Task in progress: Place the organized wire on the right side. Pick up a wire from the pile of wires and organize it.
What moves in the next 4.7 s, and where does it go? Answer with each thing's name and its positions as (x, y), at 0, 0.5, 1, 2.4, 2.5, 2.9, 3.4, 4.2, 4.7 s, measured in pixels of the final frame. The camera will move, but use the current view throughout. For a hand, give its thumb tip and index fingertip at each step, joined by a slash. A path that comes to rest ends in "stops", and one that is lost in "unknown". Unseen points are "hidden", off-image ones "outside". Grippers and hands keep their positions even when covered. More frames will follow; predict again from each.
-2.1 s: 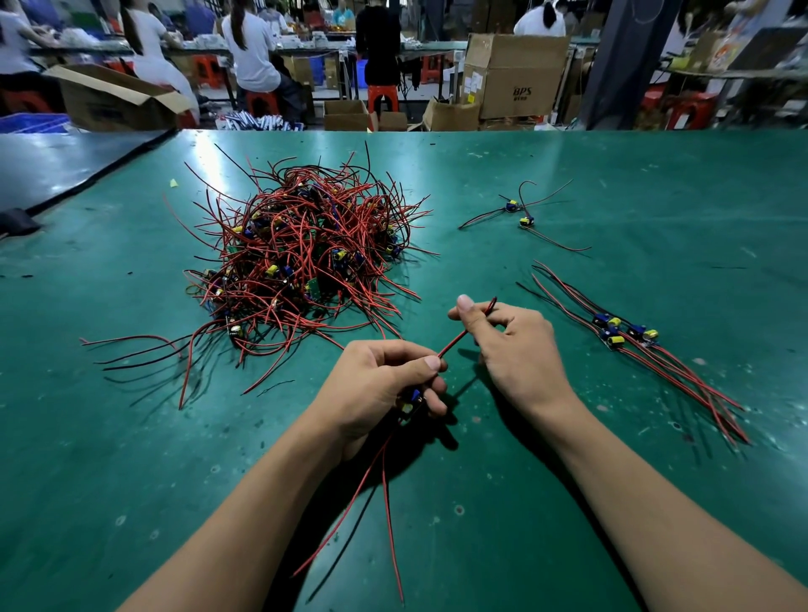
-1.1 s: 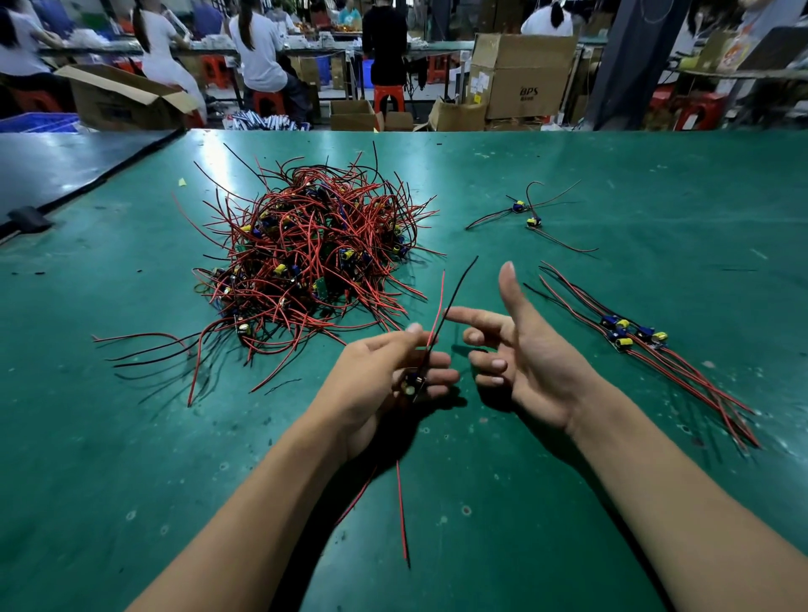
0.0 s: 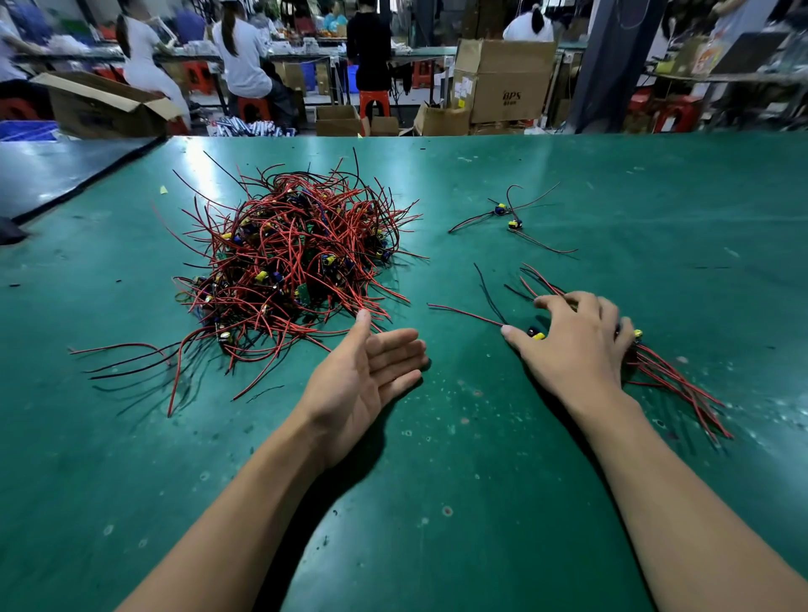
red and black wire with small circuit board: (537, 333) (552, 322) hidden (551, 334) stops
red and black wire with small circuit board: hidden hidden hidden (326, 264) (326, 260) (366, 258) (414, 337) (414, 361) (484, 295)
red and black wire with small circuit board: hidden hidden hidden hidden hidden hidden (403, 368) (375, 351) (343, 314)
left hand: (367, 313)/(419, 340) (368, 314)/(418, 339) (376, 318)/(418, 343) (339, 317)/(346, 324) (340, 315)/(349, 323) (348, 317)/(356, 324) (395, 338)/(408, 330) (399, 339)/(386, 333) (366, 336)/(363, 308)
right hand: (511, 326)/(538, 305) (533, 310)/(554, 304) (486, 322)/(486, 310) (312, 269)/(334, 263) (317, 255)/(329, 263) (371, 253)/(369, 270) (426, 330)/(418, 349) (424, 356)/(412, 346) (509, 295)/(520, 282)

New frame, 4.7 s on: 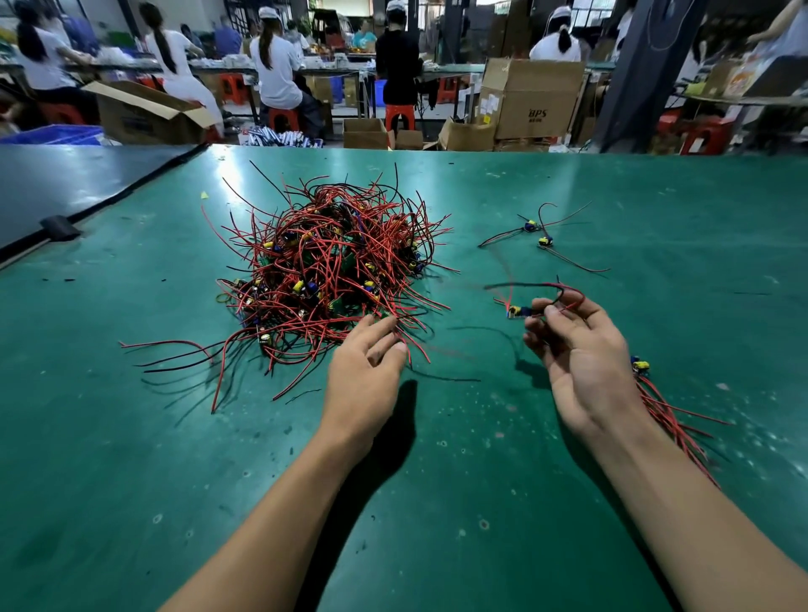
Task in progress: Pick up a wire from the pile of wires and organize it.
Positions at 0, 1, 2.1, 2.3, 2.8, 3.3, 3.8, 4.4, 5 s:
red and black wire with small circuit board: (521, 310) (468, 386) (459, 408) (461, 417) (454, 406) (453, 408) (449, 407) (451, 404) (445, 420)
left hand: (403, 344)/(400, 318) (465, 386)/(470, 371) (471, 382)/(472, 394) (473, 391)/(477, 401) (464, 377)/(471, 391) (473, 380)/(477, 401) (465, 377)/(474, 390) (472, 381)/(474, 403) (478, 387)/(480, 409)
right hand: (547, 311)/(559, 299) (474, 333)/(471, 343) (476, 332)/(480, 360) (470, 336)/(481, 371) (463, 357)/(457, 364) (490, 323)/(486, 349) (481, 318)/(467, 351) (497, 316)/(487, 346) (509, 318)/(518, 346)

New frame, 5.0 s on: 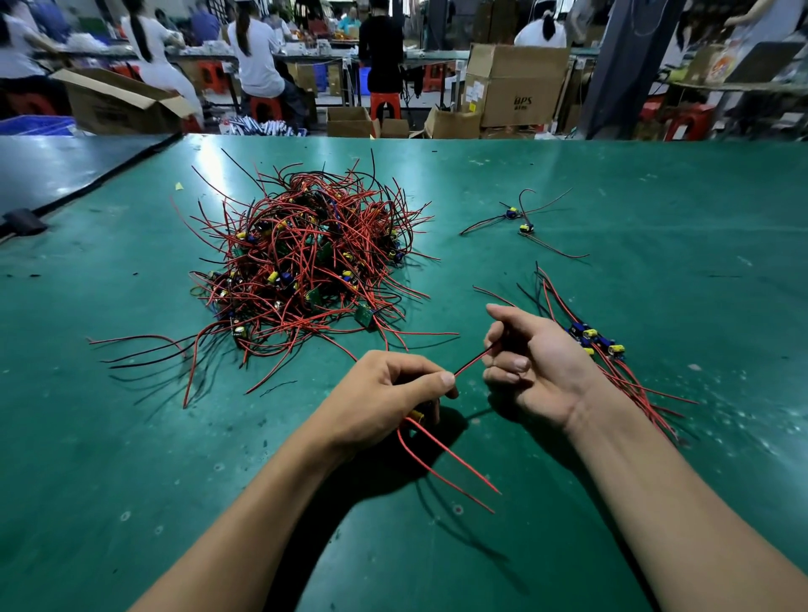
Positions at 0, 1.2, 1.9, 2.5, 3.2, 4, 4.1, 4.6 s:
red and black wire with small circuit board: (419, 409) (391, 336) (428, 353) (458, 386) (443, 398) (431, 396) (430, 399) (432, 406)
left hand: (451, 375)/(454, 396) (368, 314)/(376, 324) (425, 337)/(434, 359) (450, 383)/(447, 370) (452, 373)/(449, 376) (446, 368)/(445, 376) (442, 368)/(442, 381) (447, 371)/(455, 385)
right hand: (484, 305)/(492, 332) (423, 336)/(414, 334) (455, 320)/(438, 329) (437, 324)/(443, 356) (448, 339)/(431, 339) (437, 321)/(421, 334) (438, 323)/(426, 342) (445, 317)/(443, 356)

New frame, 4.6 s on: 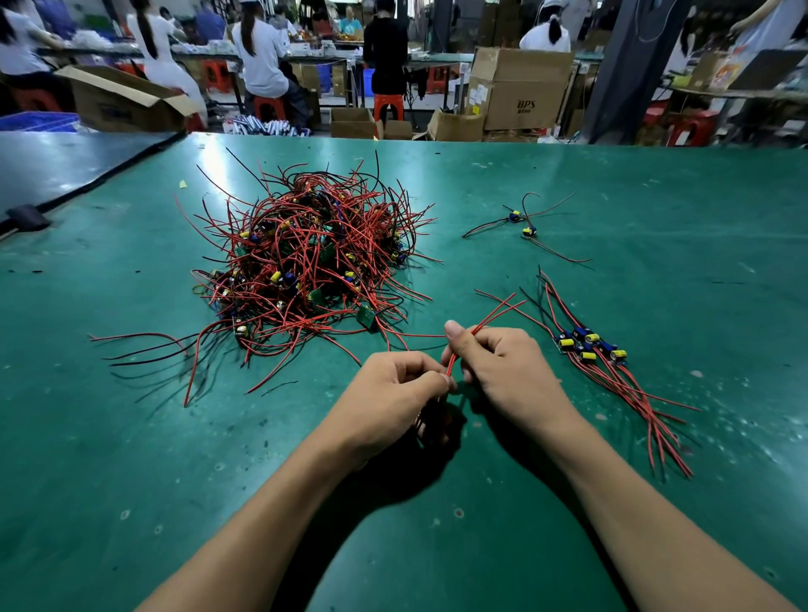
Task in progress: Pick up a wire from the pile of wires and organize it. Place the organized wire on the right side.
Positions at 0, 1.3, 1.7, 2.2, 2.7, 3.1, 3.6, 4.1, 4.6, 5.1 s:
red and black wire with small circuit board: (433, 410) (427, 413) (423, 409) (434, 412) (431, 410) (435, 373) (500, 332) (517, 335) (533, 339) (551, 343)
red and black wire with small circuit board: (366, 315) (366, 315) (366, 315) (366, 315) (366, 315) (366, 315) (366, 315) (366, 315) (372, 315) (388, 344)
left hand: (448, 375)/(457, 389) (441, 369)/(456, 376) (439, 368)/(452, 381) (449, 373)/(456, 391) (453, 362)/(466, 382) (393, 308)/(435, 332) (390, 311)/(433, 335) (413, 332)/(429, 349) (394, 357)/(406, 339) (402, 346)/(403, 347)
right hand: (447, 320)/(444, 359) (488, 301)/(469, 338) (432, 344)/(424, 361) (477, 309)/(484, 348) (490, 294)/(471, 341) (439, 320)/(460, 346) (494, 330)/(494, 323) (464, 339)/(465, 326) (477, 334)/(483, 345) (464, 348)/(468, 352)

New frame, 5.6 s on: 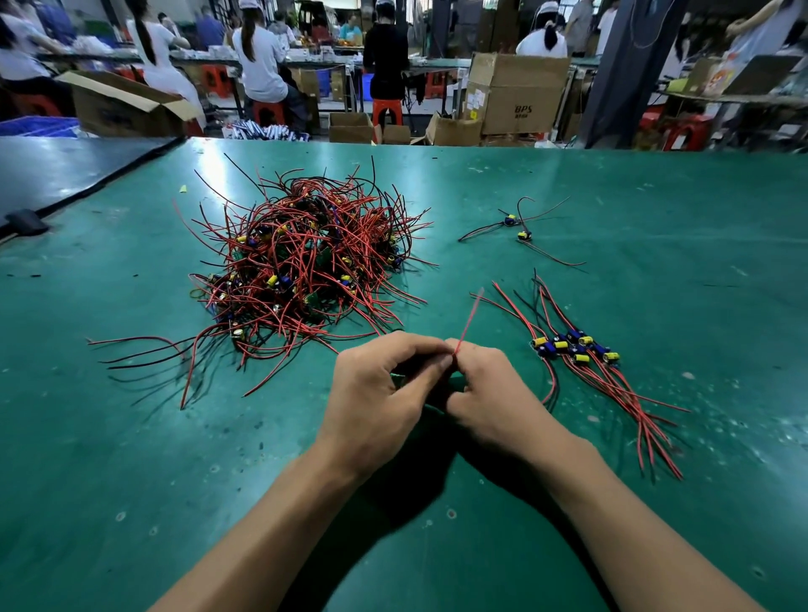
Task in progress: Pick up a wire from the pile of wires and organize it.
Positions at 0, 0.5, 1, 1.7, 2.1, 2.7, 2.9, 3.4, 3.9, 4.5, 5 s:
red and black wire with small circuit board: (438, 375) (428, 343) (434, 376) (425, 379) (420, 401) (414, 418) (413, 419) (413, 405) (419, 413) (415, 409) (423, 408)
left hand: (441, 358)/(447, 348) (411, 326)/(428, 346) (438, 362)/(437, 354) (444, 383)/(447, 368) (437, 362)/(445, 373) (446, 382)/(449, 396) (444, 380)/(456, 384) (439, 367)/(437, 379) (447, 375)/(445, 386) (434, 368)/(433, 380) (448, 371)/(443, 384)
right hand: (426, 383)/(411, 368) (435, 344)/(437, 337) (436, 332)/(434, 337) (440, 338)/(442, 360) (437, 343)/(434, 348) (453, 317)/(451, 350) (439, 322)/(444, 357) (431, 333)/(421, 360) (476, 311)/(472, 339) (426, 340)/(423, 365) (481, 310)/(469, 338)

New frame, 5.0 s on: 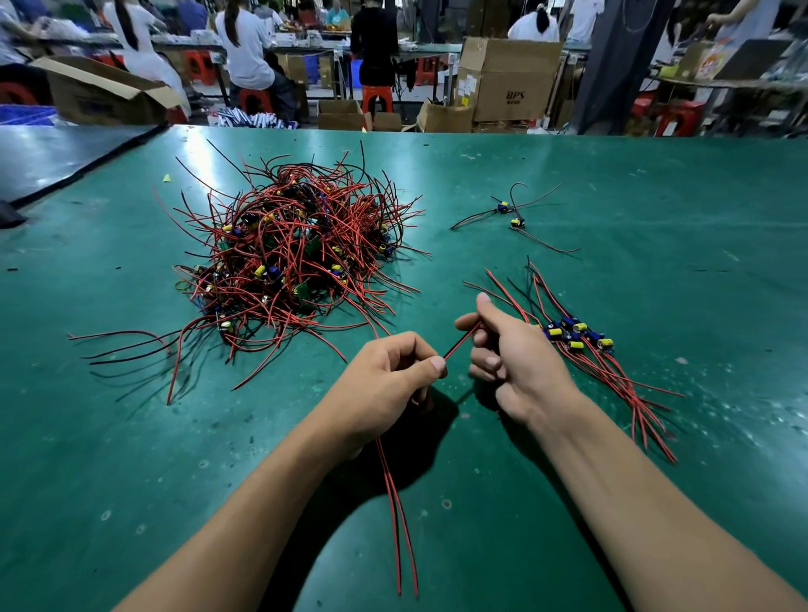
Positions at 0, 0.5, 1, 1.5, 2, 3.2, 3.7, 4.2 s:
red and black wire with small circuit board: (417, 399) (415, 394) (395, 372) (379, 336) (399, 322) (437, 393) (431, 403) (420, 400)
left hand: (442, 360)/(437, 373) (434, 356)/(435, 369) (384, 313)/(391, 320) (353, 301)/(361, 301) (404, 322)/(420, 319) (440, 375)/(440, 366) (443, 383)/(433, 382) (446, 365)/(438, 379)
right hand: (475, 298)/(463, 326) (497, 270)/(452, 313) (411, 364)/(411, 363) (400, 331)/(401, 364) (432, 323)/(429, 345) (416, 347)/(414, 344) (425, 332)/(442, 357) (443, 303)/(442, 344)

